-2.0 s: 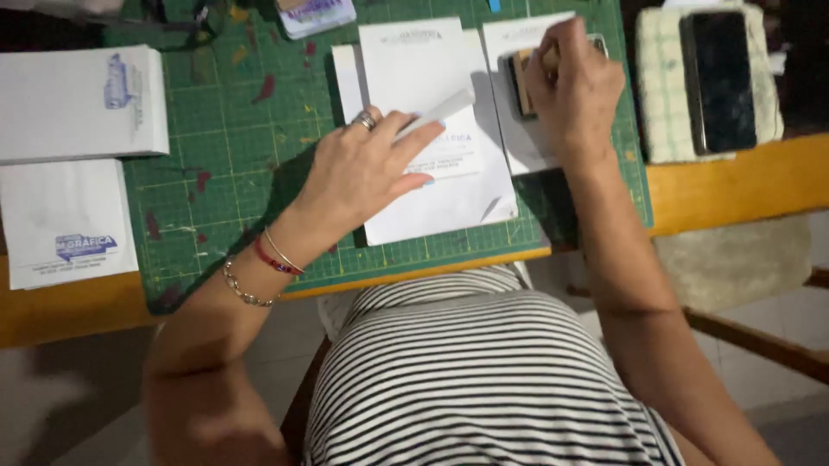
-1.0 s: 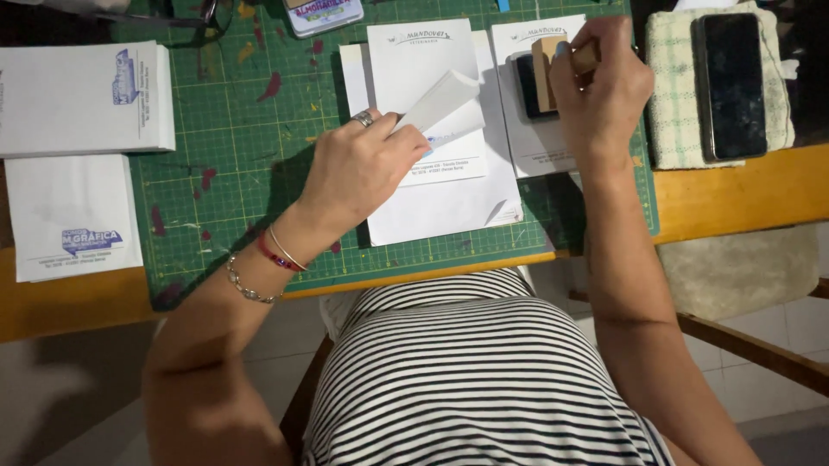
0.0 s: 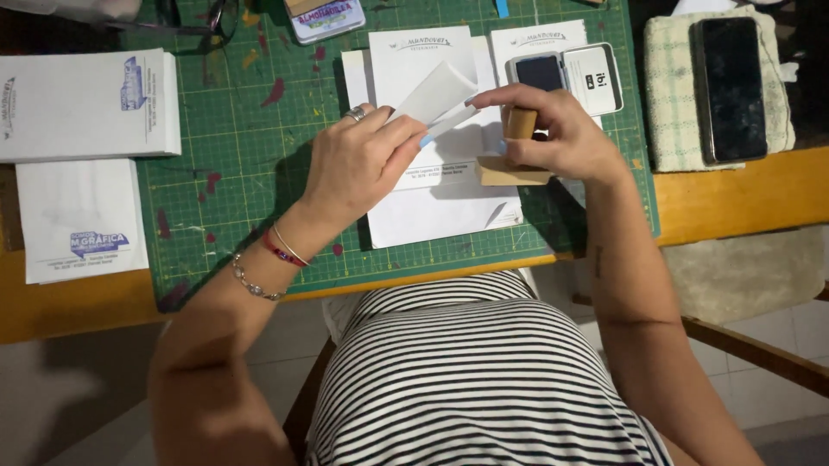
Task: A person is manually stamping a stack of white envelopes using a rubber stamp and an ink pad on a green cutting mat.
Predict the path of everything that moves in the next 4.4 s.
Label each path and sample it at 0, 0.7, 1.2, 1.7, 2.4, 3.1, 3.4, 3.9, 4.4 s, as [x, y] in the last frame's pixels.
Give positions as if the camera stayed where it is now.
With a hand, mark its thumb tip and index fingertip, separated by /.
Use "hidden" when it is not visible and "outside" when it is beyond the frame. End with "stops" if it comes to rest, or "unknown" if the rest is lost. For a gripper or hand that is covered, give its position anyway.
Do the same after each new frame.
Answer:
wooden-handled rubber stamp: [517, 153] [522, 162] [525, 164] [562, 68] [551, 78] stops
left hand: [416, 132]/[415, 133] [407, 130]/[419, 125] [417, 140]/[434, 139] [438, 187]/[441, 149] [416, 141]/[421, 138] [430, 156]/[428, 142] [430, 158]/[428, 144] [427, 156]/[431, 143] [424, 152]/[430, 141]
right hand: [505, 147]/[476, 105] [515, 157]/[476, 98] [515, 158]/[475, 111] [569, 48]/[585, 41] [492, 128]/[500, 152] [445, 156]/[458, 149] [441, 161]/[455, 148] [434, 154]/[444, 150] [440, 162]/[453, 151]

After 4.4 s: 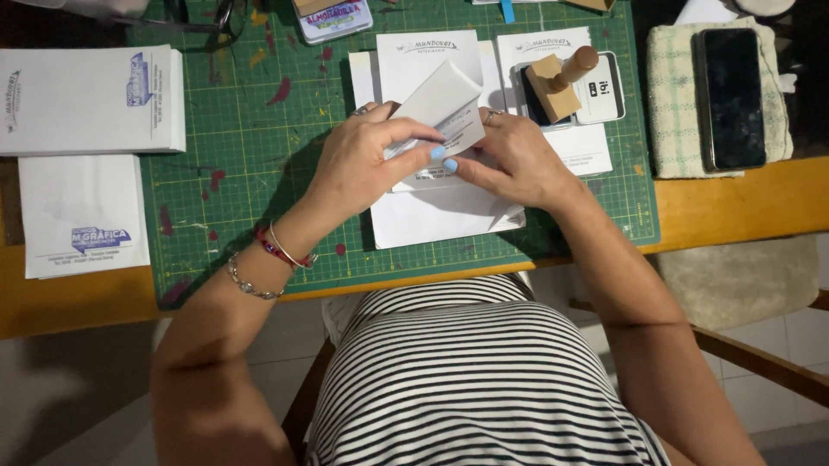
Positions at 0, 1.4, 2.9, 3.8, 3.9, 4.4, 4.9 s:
wooden-handled rubber stamp: [558, 83] [477, 134] [566, 84] [553, 88] [554, 86] [555, 86] [536, 95]
left hand: [431, 152]/[437, 142] [399, 118]/[412, 59] [406, 124]/[425, 75] [444, 194]/[459, 147] [441, 198]/[459, 147] [426, 149]/[459, 135] [406, 117]/[436, 84]
right hand: [446, 162]/[459, 152] [480, 132]/[494, 110] [570, 54]/[594, 55] [551, 54]/[575, 60] [552, 54]/[578, 59] [553, 59]/[577, 59] [537, 95]/[552, 75]

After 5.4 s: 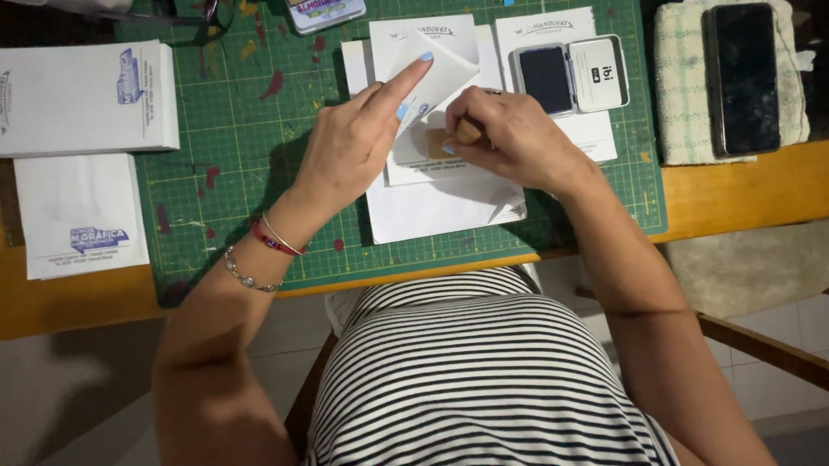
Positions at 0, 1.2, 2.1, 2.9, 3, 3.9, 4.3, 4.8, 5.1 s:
wooden-handled rubber stamp: [451, 140] [572, 62] [553, 69] [529, 87] [493, 114] [452, 139] [563, 67] [551, 70] [550, 70]
left hand: [388, 111]/[419, 63] [406, 127]/[451, 106] [427, 152]/[458, 122] [401, 119]/[433, 89] [393, 118]/[428, 81] [396, 120]/[433, 84] [400, 120]/[436, 91] [415, 140]/[454, 131] [436, 186]/[453, 132]
right hand: [450, 144]/[460, 128] [577, 28]/[603, 26] [556, 45]/[578, 39] [535, 93]/[549, 57] [489, 120]/[504, 89] [454, 145]/[460, 125] [562, 37]/[592, 36] [547, 41]/[577, 38] [544, 41]/[575, 39]

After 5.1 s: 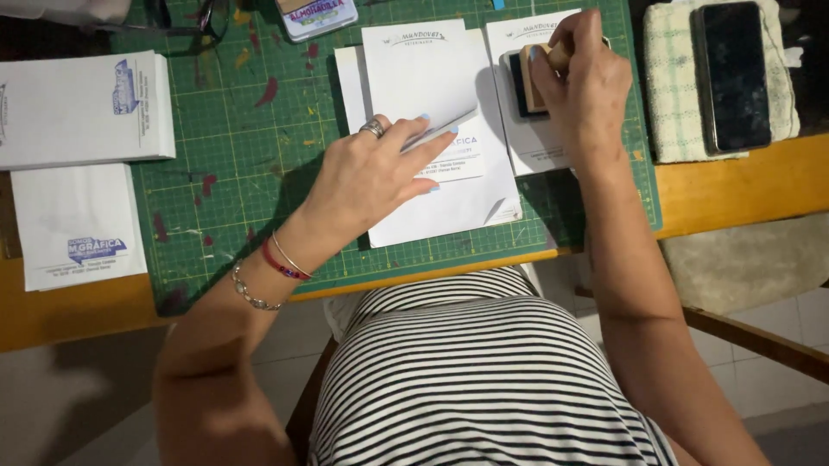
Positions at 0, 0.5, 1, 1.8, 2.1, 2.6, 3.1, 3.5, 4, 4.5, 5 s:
wooden-handled rubber stamp: [540, 73] [544, 68] [545, 63] [444, 139] [444, 140] [455, 134] [561, 60] [542, 70] [542, 71] [542, 71] [491, 115]
left hand: [430, 190]/[446, 136] [411, 154]/[448, 130] [407, 143]/[472, 136] [390, 121]/[400, 72] [393, 121]/[401, 59] [392, 129]/[434, 101] [433, 166]/[445, 130] [431, 189]/[446, 132] [429, 188]/[445, 134] [402, 150]/[446, 121] [383, 113]/[419, 74]
right hand: [533, 45]/[564, 42] [543, 46]/[566, 43] [548, 50]/[579, 34] [452, 135]/[455, 124] [445, 137]/[451, 125] [456, 150]/[456, 118] [567, 33]/[593, 30] [536, 45]/[566, 37] [539, 48]/[564, 38] [539, 49]/[565, 38] [497, 118]/[499, 94]

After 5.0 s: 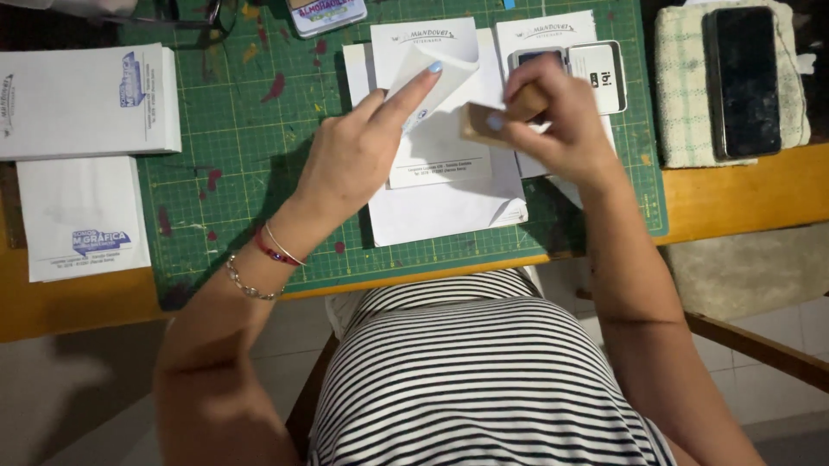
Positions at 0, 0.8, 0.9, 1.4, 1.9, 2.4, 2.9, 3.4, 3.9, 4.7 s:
wooden-handled rubber stamp: [499, 116] [452, 136] [481, 116] [571, 65] [549, 74] [551, 73] [551, 74] [547, 78] [545, 74] [444, 140]
left hand: [390, 112]/[428, 74] [397, 118]/[419, 71] [400, 120]/[416, 74] [391, 126]/[425, 110] [437, 184]/[434, 121] [430, 189]/[432, 126] [428, 182]/[434, 125] [415, 137]/[443, 124] [395, 122]/[438, 91] [392, 118]/[422, 72]
right hand: [504, 120]/[507, 96] [454, 139]/[458, 126] [484, 117]/[491, 99] [580, 34]/[603, 36] [556, 47]/[579, 44] [552, 48]/[580, 39] [552, 50]/[579, 44] [555, 54]/[577, 48] [550, 56]/[575, 45] [446, 141]/[457, 133]

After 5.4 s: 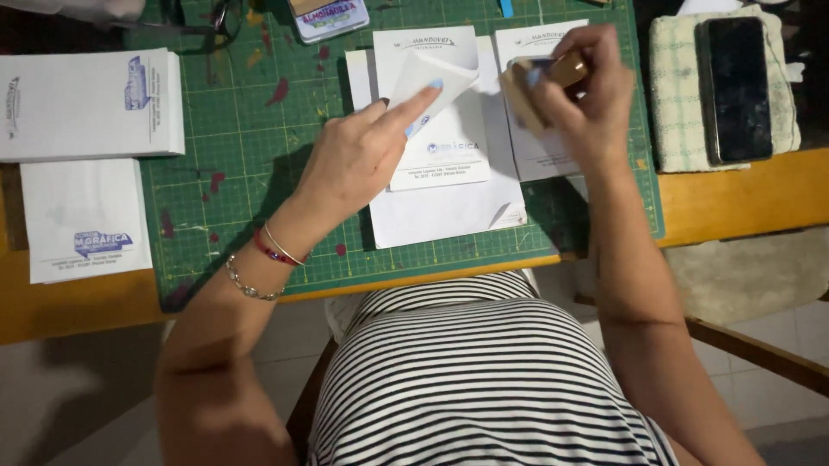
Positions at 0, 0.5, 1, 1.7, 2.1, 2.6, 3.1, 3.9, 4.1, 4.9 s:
wooden-handled rubber stamp: [538, 88] [542, 76] [541, 76] [542, 76] stops
left hand: [392, 124]/[430, 85] [405, 138]/[441, 111] [431, 192]/[447, 118] [429, 176]/[446, 112] [427, 176]/[447, 112] [421, 170]/[448, 113] [421, 174]/[447, 125] [432, 156]/[438, 142] [432, 156]/[438, 142] [419, 147]/[420, 144]
right hand: [539, 74]/[560, 56] [538, 57]/[566, 47] [545, 55]/[568, 47] [546, 57]/[568, 48] [548, 57]/[568, 48] [552, 53]/[574, 24] [456, 162]/[466, 157] [447, 162]/[459, 143] [449, 162]/[458, 141] [541, 62]/[573, 25]

